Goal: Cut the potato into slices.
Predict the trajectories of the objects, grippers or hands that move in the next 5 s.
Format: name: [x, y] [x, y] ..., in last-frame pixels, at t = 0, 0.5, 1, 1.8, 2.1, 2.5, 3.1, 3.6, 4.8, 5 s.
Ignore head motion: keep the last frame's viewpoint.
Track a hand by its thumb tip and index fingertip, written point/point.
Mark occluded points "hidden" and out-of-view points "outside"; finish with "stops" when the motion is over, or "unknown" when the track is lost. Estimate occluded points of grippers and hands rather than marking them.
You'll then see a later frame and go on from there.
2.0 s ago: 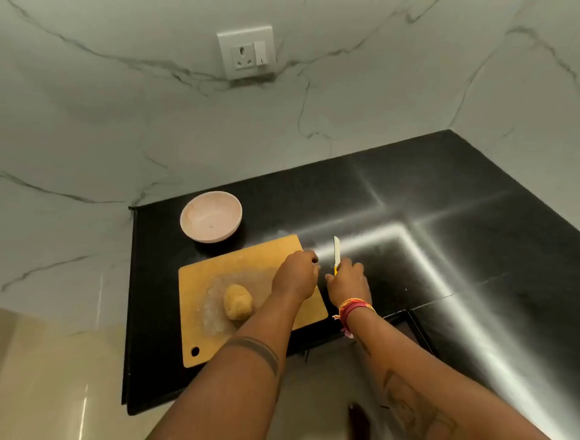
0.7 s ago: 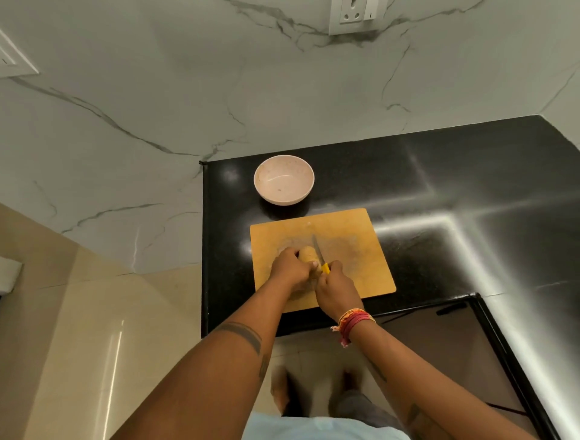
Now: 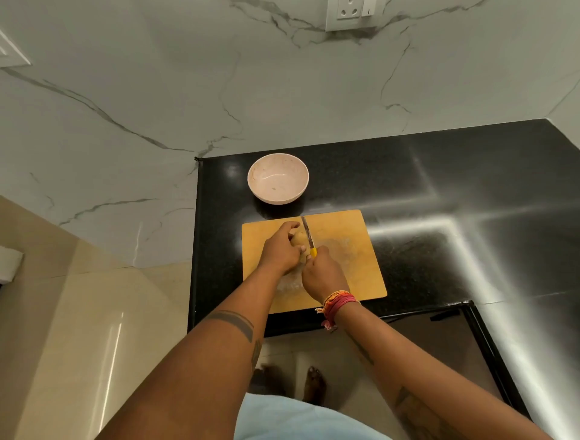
yellow-handled knife: [311, 242] [307, 241] [300, 236] [305, 244] [302, 242] [301, 243] [307, 260] [309, 271] [314, 293] [317, 295]
potato: [299, 239] [296, 237] [294, 236] [300, 239] [298, 238] [298, 238] [303, 252] [303, 255] [303, 256] [296, 255]
left hand: [303, 247]/[299, 227] [298, 242]/[290, 224] [295, 239]/[288, 225] [297, 241]/[294, 227] [294, 240]/[292, 228] [294, 240]/[293, 229] [300, 249]/[299, 241] [301, 248]/[298, 240] [297, 251]/[293, 241] [295, 251]/[293, 241]
right hand: [311, 257]/[312, 259] [307, 255]/[309, 258] [299, 249]/[301, 253] [303, 249]/[304, 258] [299, 249]/[300, 254] [294, 246]/[295, 253] [306, 277]/[305, 278] [307, 290]/[307, 295] [314, 312]/[315, 317] [318, 314]/[319, 319]

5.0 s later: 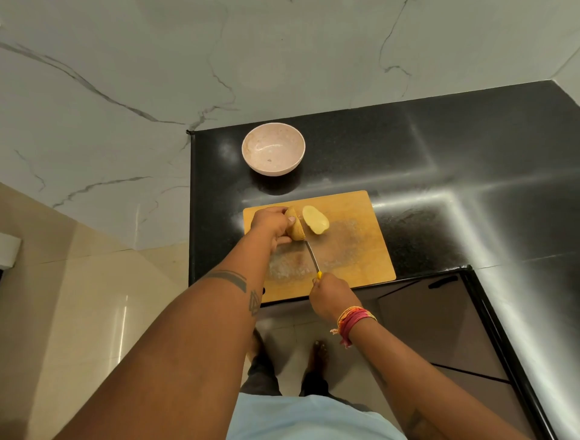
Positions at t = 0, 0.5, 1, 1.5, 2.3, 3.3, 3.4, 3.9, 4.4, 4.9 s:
yellow-handled knife: [315, 263] [317, 243] [311, 241] [304, 229] [313, 262] [302, 233] [307, 247] [314, 257] [300, 230] [305, 253]
left hand: [293, 221]/[290, 212] [291, 236]/[299, 217] [293, 235]/[300, 217] [293, 232]/[300, 221] [295, 237]/[297, 219] [293, 233]/[296, 220] stops
right hand: [317, 281]/[319, 287] [316, 253]/[317, 261] [314, 255]/[314, 258] [298, 248]/[297, 250] [319, 280]/[318, 287] [302, 256]/[298, 261] [309, 267]/[307, 268] [314, 272]/[315, 279] [299, 251]/[297, 258] [310, 277]/[308, 277]

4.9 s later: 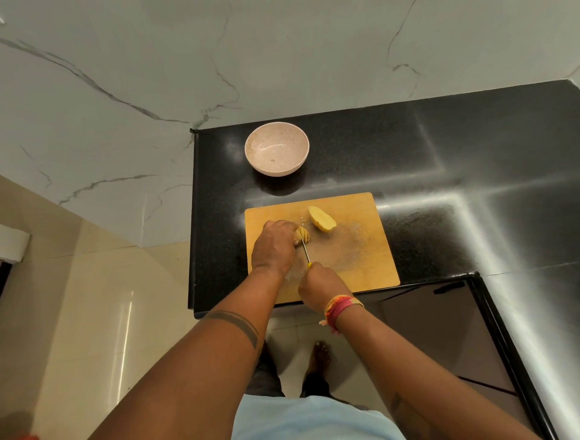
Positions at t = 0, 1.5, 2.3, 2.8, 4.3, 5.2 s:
yellow-handled knife: [306, 256] [305, 260] [297, 239] [295, 238] [295, 248] [292, 243]
left hand: [293, 235]/[297, 227] [290, 236]/[291, 222] [285, 237]/[290, 233] [283, 236]/[288, 228] [282, 237]/[286, 226] [279, 238]/[283, 226]
right hand: [310, 281]/[309, 281] [308, 281]/[308, 283] [300, 260]/[300, 259] [299, 257]/[296, 266] [296, 266]/[297, 271] [293, 264]/[294, 270]

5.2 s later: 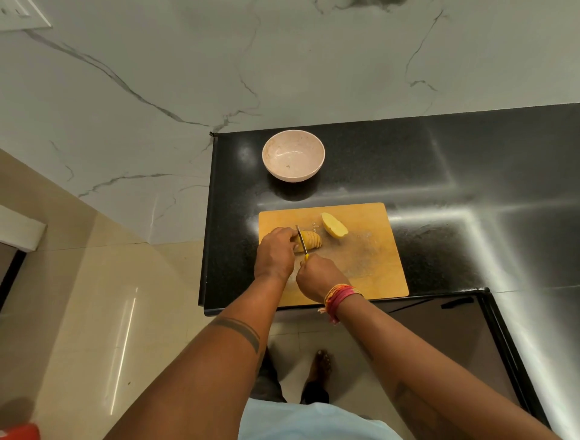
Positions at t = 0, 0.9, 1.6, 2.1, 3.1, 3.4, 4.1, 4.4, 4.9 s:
yellow-handled knife: [304, 248] [309, 272] [302, 252] [298, 244] [300, 254] [296, 246] [306, 277] [307, 263] [301, 258]
left hand: [292, 241]/[295, 231] [291, 242]/[293, 230] [289, 242]/[293, 232] [287, 239]/[297, 241] [287, 243]/[290, 233] [286, 242]/[290, 235] [290, 245]/[291, 236] [287, 246]/[288, 238] [287, 246]/[289, 242]
right hand: [304, 267]/[304, 273] [310, 293]/[312, 296] [301, 268]/[302, 275] [297, 265]/[296, 275] [299, 269]/[302, 276] [297, 264]/[296, 275] [305, 294]/[309, 302] [302, 278]/[304, 287] [298, 272]/[302, 279]

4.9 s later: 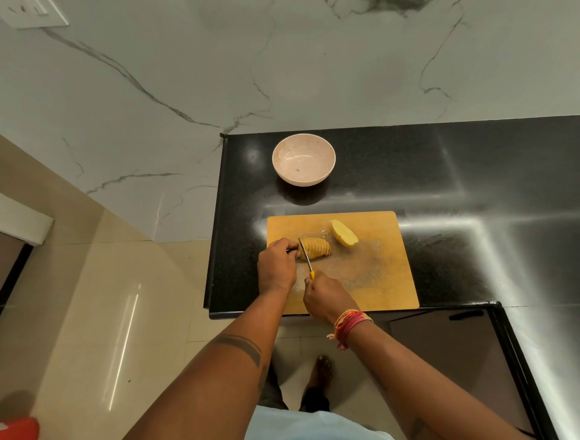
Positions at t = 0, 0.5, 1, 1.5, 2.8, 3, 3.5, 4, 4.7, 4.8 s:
yellow-handled knife: [309, 264] [305, 262] [307, 270] [314, 280] [308, 257] [305, 255] [311, 274] [307, 265] [308, 273] [309, 275]
left hand: [296, 252]/[298, 247] [295, 251]/[297, 247] [295, 250]/[295, 243] [299, 250]/[299, 233] [300, 255]/[298, 241] [299, 255]/[299, 243] [301, 257]/[299, 243] [297, 259]/[297, 245] stops
right hand: [306, 279]/[310, 285] [304, 278]/[307, 284] [305, 284]/[310, 290] [313, 296]/[316, 304] [314, 288]/[312, 251] [310, 285]/[307, 246] [322, 317]/[320, 272] [314, 299]/[312, 259] [318, 317]/[317, 271] [320, 319]/[318, 274]

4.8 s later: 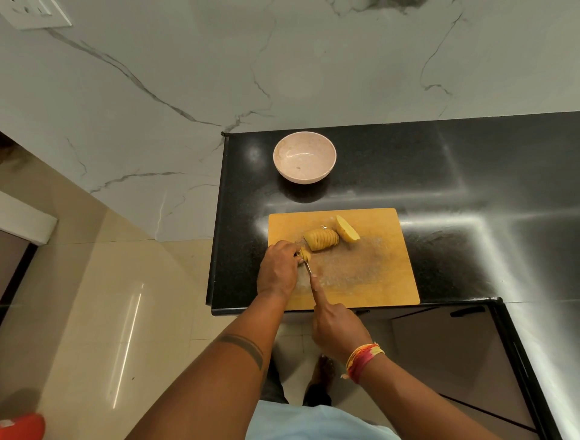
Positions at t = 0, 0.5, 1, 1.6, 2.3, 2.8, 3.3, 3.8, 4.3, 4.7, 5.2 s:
yellow-handled knife: [310, 271] [304, 260] [302, 255] [316, 267] [317, 263] [312, 261] [311, 259] [304, 254] [301, 253] [308, 270] [298, 253]
right hand: [322, 314]/[320, 270] [310, 291]/[309, 253] [311, 285]/[307, 248] [324, 304]/[324, 263] [324, 294]/[323, 257] [317, 296]/[319, 259] [313, 293]/[315, 255] [308, 286]/[308, 249] [306, 289]/[306, 251] [315, 312]/[316, 268] [304, 285]/[303, 248]

